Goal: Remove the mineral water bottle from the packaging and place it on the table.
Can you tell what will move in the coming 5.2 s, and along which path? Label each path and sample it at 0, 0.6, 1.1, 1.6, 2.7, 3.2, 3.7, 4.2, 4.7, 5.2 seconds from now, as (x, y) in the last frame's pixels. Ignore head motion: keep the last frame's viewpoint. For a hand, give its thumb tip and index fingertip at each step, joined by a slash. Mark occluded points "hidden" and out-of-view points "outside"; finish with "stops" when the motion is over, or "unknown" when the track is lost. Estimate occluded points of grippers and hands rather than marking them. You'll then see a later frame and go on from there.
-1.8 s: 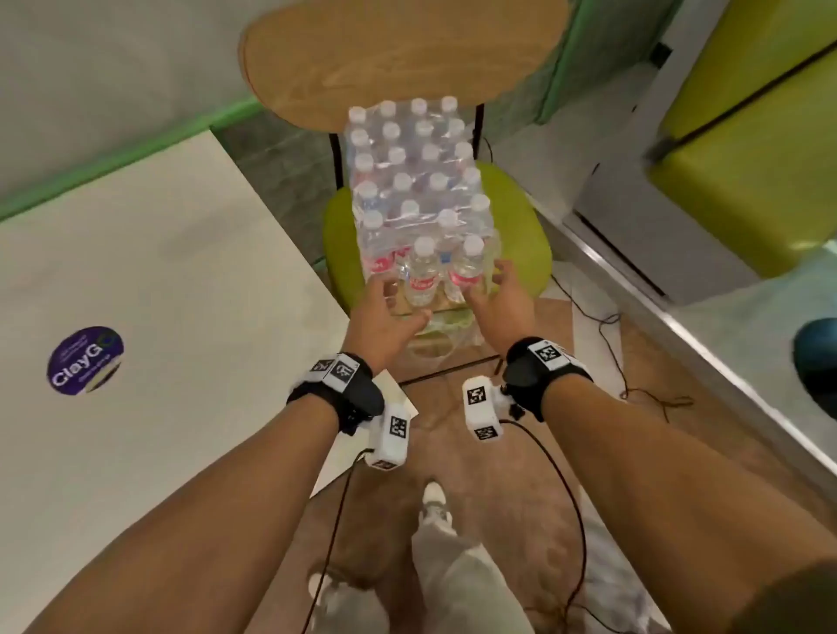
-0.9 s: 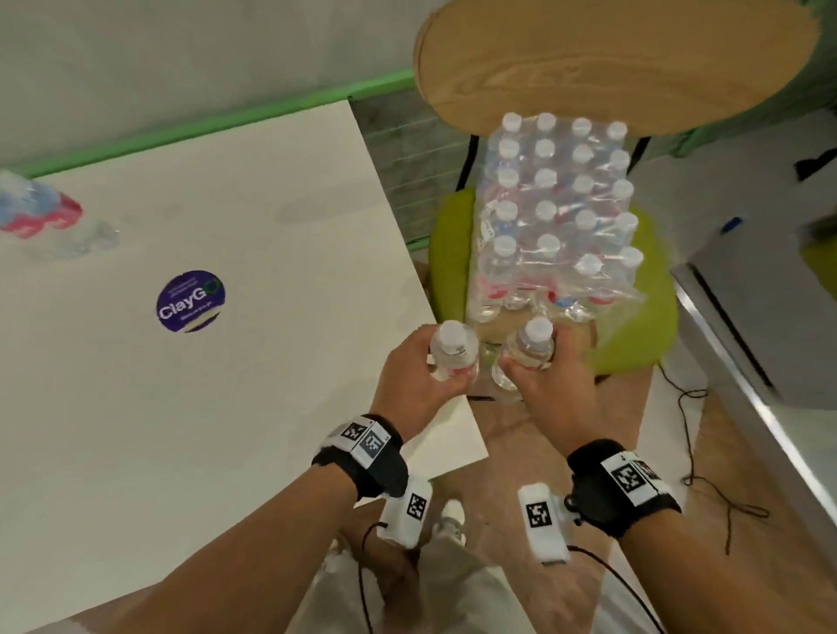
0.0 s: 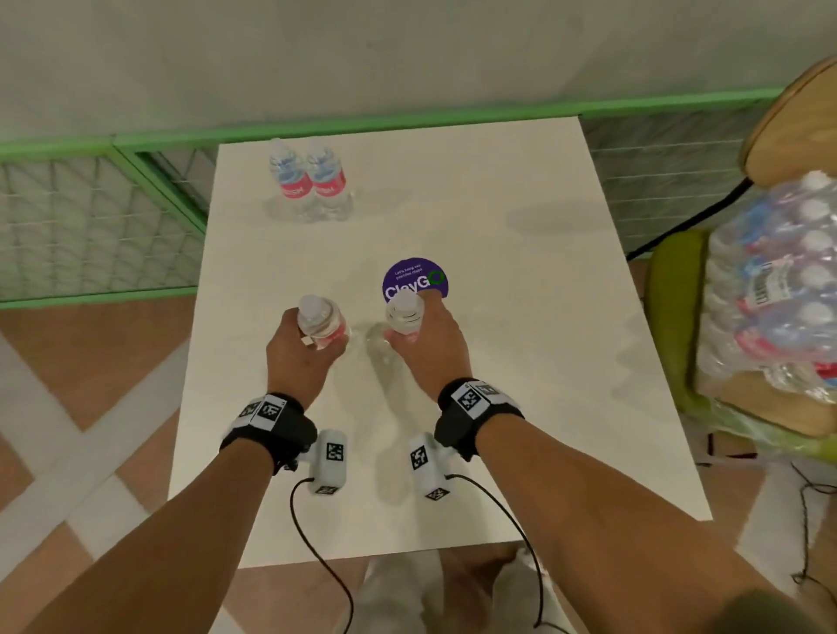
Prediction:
small water bottle: (323, 324) (300, 309) stops
small water bottle: (782, 340) (782, 340) (782, 340) (781, 337) (515, 363) (390, 343) (386, 336) stops
small water bottle: outside outside outside outside (643, 370) (475, 322) stops
small water bottle: (817, 340) (817, 340) (817, 340) (817, 340) (817, 340) (817, 340) (817, 340) (817, 340) (788, 343) (741, 361)
left hand: (345, 339)/(319, 320) (665, 421)/(656, 411) outside (826, 374)/(767, 338) (567, 381)/(522, 362) (429, 353)/(390, 341) (495, 372)/(452, 362) outside outside outside
right hand: (384, 333)/(411, 306) (698, 377)/(701, 365) outside outside (642, 385)/(660, 358) (474, 335)/(488, 301) (608, 346)/(615, 320) outside outside outside

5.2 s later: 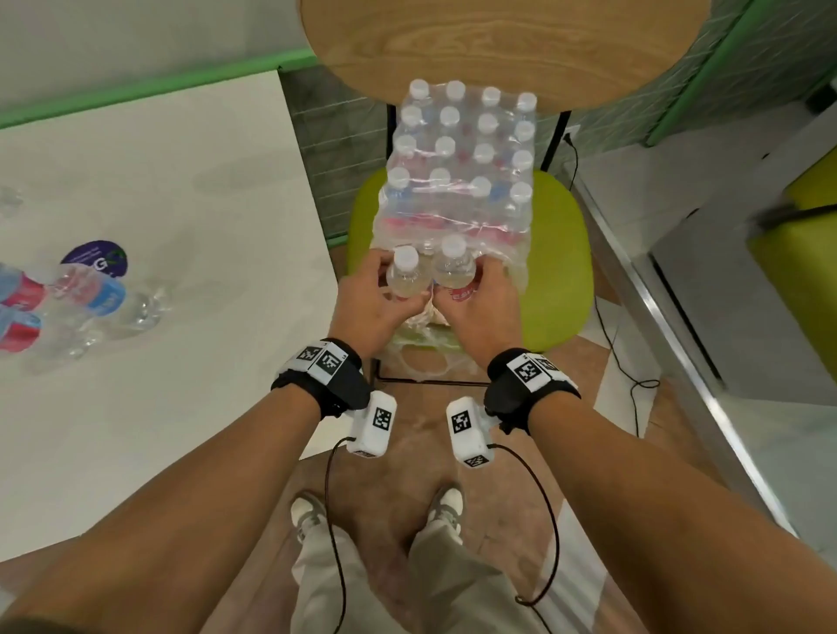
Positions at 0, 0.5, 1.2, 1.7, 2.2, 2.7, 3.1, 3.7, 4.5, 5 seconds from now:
small water bottle: (407, 276) (172, 332) (73, 353) (79, 344) stops
small water bottle: (454, 269) (244, 303) (121, 332) stops
small water bottle: (437, 200) (437, 200) (437, 200) (437, 200) (437, 200) (438, 212) (434, 238) (329, 309) (50, 387) (67, 384)
small water bottle: (476, 209) (476, 209) (476, 209) (476, 209) (476, 209) (472, 214) (468, 237) (399, 297) (168, 322) (174, 330)
left hand: (431, 293)/(404, 258) (154, 341)/(113, 327) (25, 363)/outside (161, 337)/(146, 325) (449, 253)/(442, 241) (441, 233)/(426, 243) (444, 244)/(423, 246) (350, 315)/(313, 287) (58, 391)/(9, 374) outside
right hand: (433, 284)/(465, 273) (211, 327)/(238, 294) (77, 357)/(112, 326) (327, 286)/(328, 290) (459, 256)/(472, 239) (454, 235)/(461, 263) (457, 248)/(474, 250) (378, 310)/(400, 278) (128, 345)/(141, 302) (185, 310)/(209, 292)

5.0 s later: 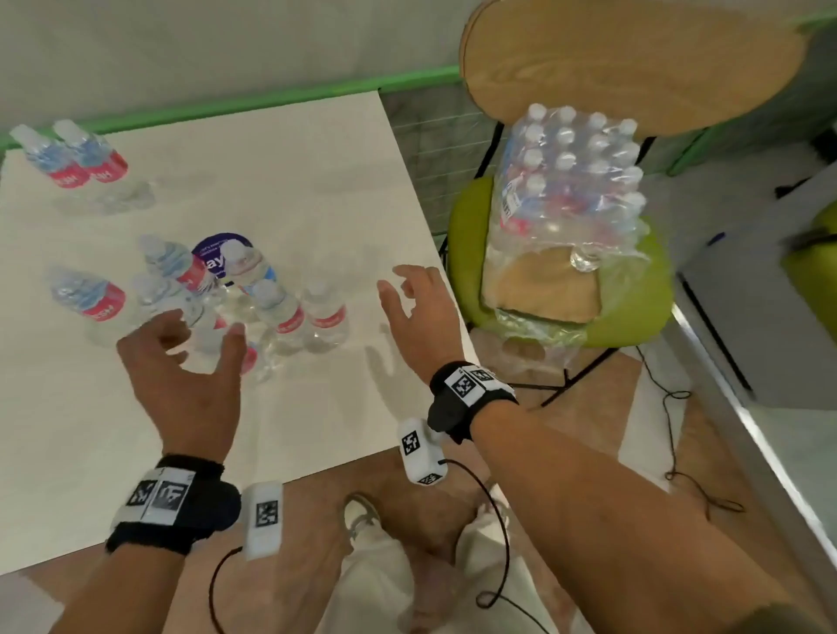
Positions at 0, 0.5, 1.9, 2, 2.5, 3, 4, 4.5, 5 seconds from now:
small water bottle: (524, 212) (524, 212) (534, 233) (531, 247) (495, 312) (300, 375) (281, 365) stops
small water bottle: (615, 229) (615, 229) (588, 233) (591, 238) (545, 297) (386, 320) (365, 320) stops
left hand: (239, 330)/(184, 315) (555, 307)/(550, 280) (554, 243)/(529, 241) (548, 253)/(533, 255) (525, 328)/(496, 295) (331, 381)/(290, 361) (446, 305)/(439, 295) (570, 244)/(559, 265) (519, 269)/(504, 261)
right hand: (387, 284)/(395, 271) (589, 269)/(598, 271) (590, 243)/(581, 245) (593, 255)/(582, 255) (536, 302)/(556, 296) (369, 334)/(396, 317) (506, 293)/(516, 324) (600, 245)/(608, 275) (610, 246)/(601, 254)

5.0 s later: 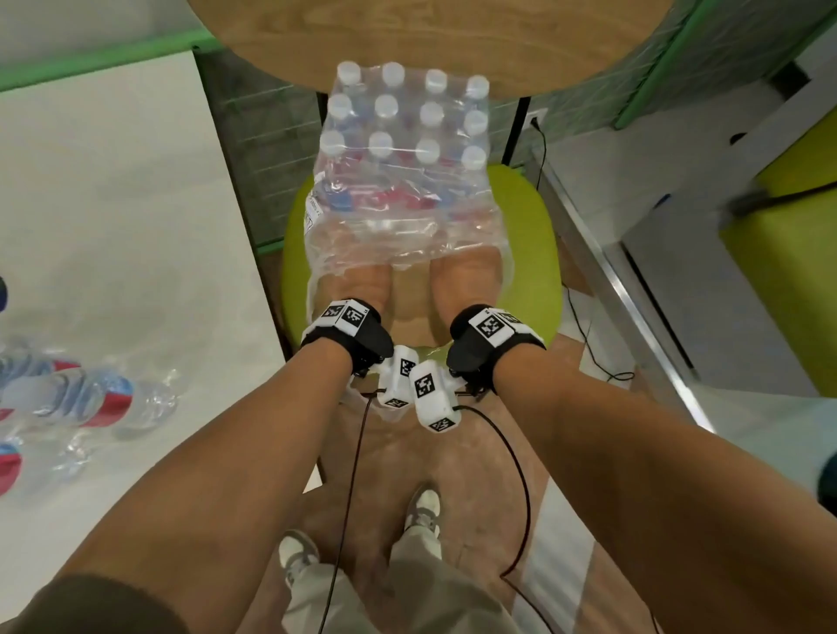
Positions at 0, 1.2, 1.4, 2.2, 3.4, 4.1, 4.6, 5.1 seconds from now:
small water bottle: (337, 180) (367, 238) (367, 247) (81, 525) outside stops
small water bottle: (468, 186) (457, 186) (445, 193) (206, 417) (1, 440) stops
small water bottle: (381, 177) (381, 177) (381, 177) (381, 177) (381, 177) (381, 177) (372, 182) (373, 207)
left hand: (340, 294)/(324, 283) (378, 280)/(375, 273) (376, 273)/(373, 267) (142, 529)/(99, 489) outside (327, 398)/(338, 400) (370, 331)/(382, 283) (364, 314)/(374, 261)
right hand: (452, 256)/(440, 269) (442, 280)/(440, 277) (445, 296)/(436, 278) (179, 441)/(221, 400) outside/(50, 408) (331, 348)/(340, 371) (450, 318)/(419, 269) (444, 290)/(439, 268)

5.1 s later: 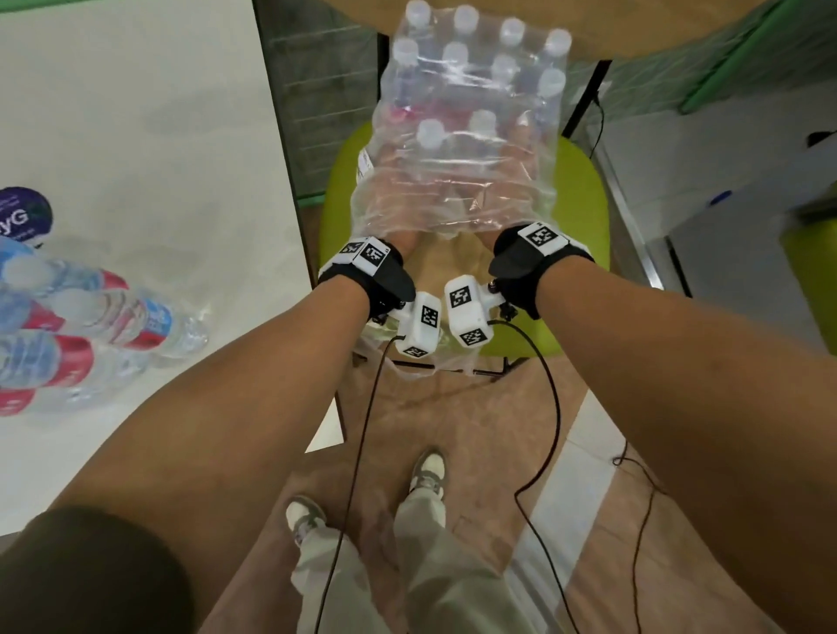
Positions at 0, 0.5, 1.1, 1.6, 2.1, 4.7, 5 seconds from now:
small water bottle: (424, 167) (319, 312) (27, 422) outside (3, 418) stops
small water bottle: (481, 157) (387, 262) (130, 360) (108, 356) stops
small water bottle: (402, 84) (402, 84) (402, 84) (402, 84) (402, 84) (391, 236) (268, 350)
small water bottle: (501, 93) (501, 93) (501, 93) (501, 93) (501, 93) (469, 216) (331, 303)
left hand: (401, 280)/(416, 226) (337, 342)/(305, 311) (32, 443)/outside outside (88, 394)/(47, 390) (404, 266)/(389, 253) (297, 377)/(257, 344)
right hand: (489, 264)/(485, 241) (354, 280)/(383, 256) (70, 410)/(89, 349) (26, 402)/(77, 353) (238, 329)/(267, 357) (454, 255)/(457, 250) (280, 319)/(322, 294)

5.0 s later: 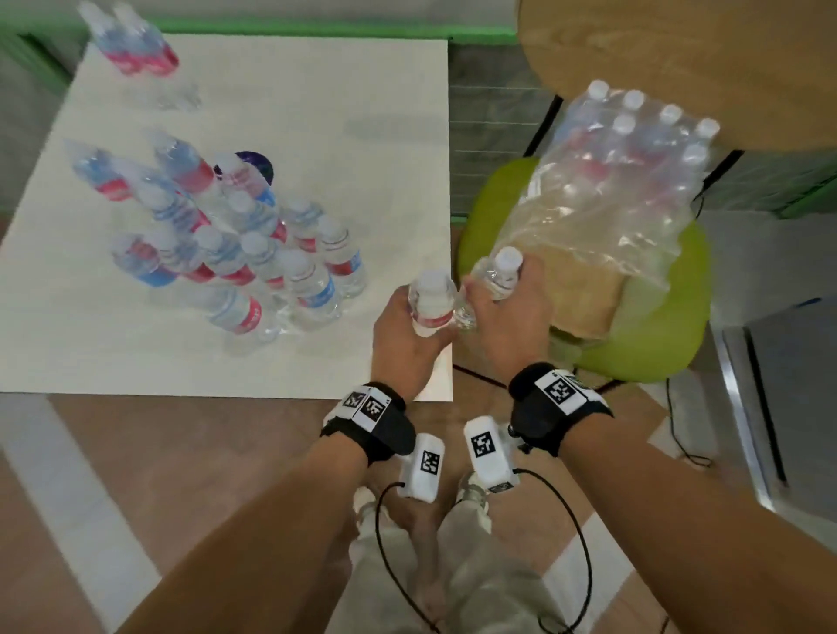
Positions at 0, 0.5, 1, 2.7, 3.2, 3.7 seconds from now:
small water bottle: (433, 303) (258, 342) (252, 319) stops
small water bottle: (494, 278) (342, 300) (345, 292) stops
small water bottle: (605, 156) (605, 156) (605, 156) hidden hidden (551, 256)
small water bottle: (675, 183) (675, 183) (675, 183) hidden hidden (601, 246)
left hand: (454, 328)/(428, 296) (287, 351)/(242, 339) (293, 344)/(234, 337) unknown
right hand: (471, 275)/(502, 266) (310, 320)/(343, 284) (313, 293)/(354, 264) unknown

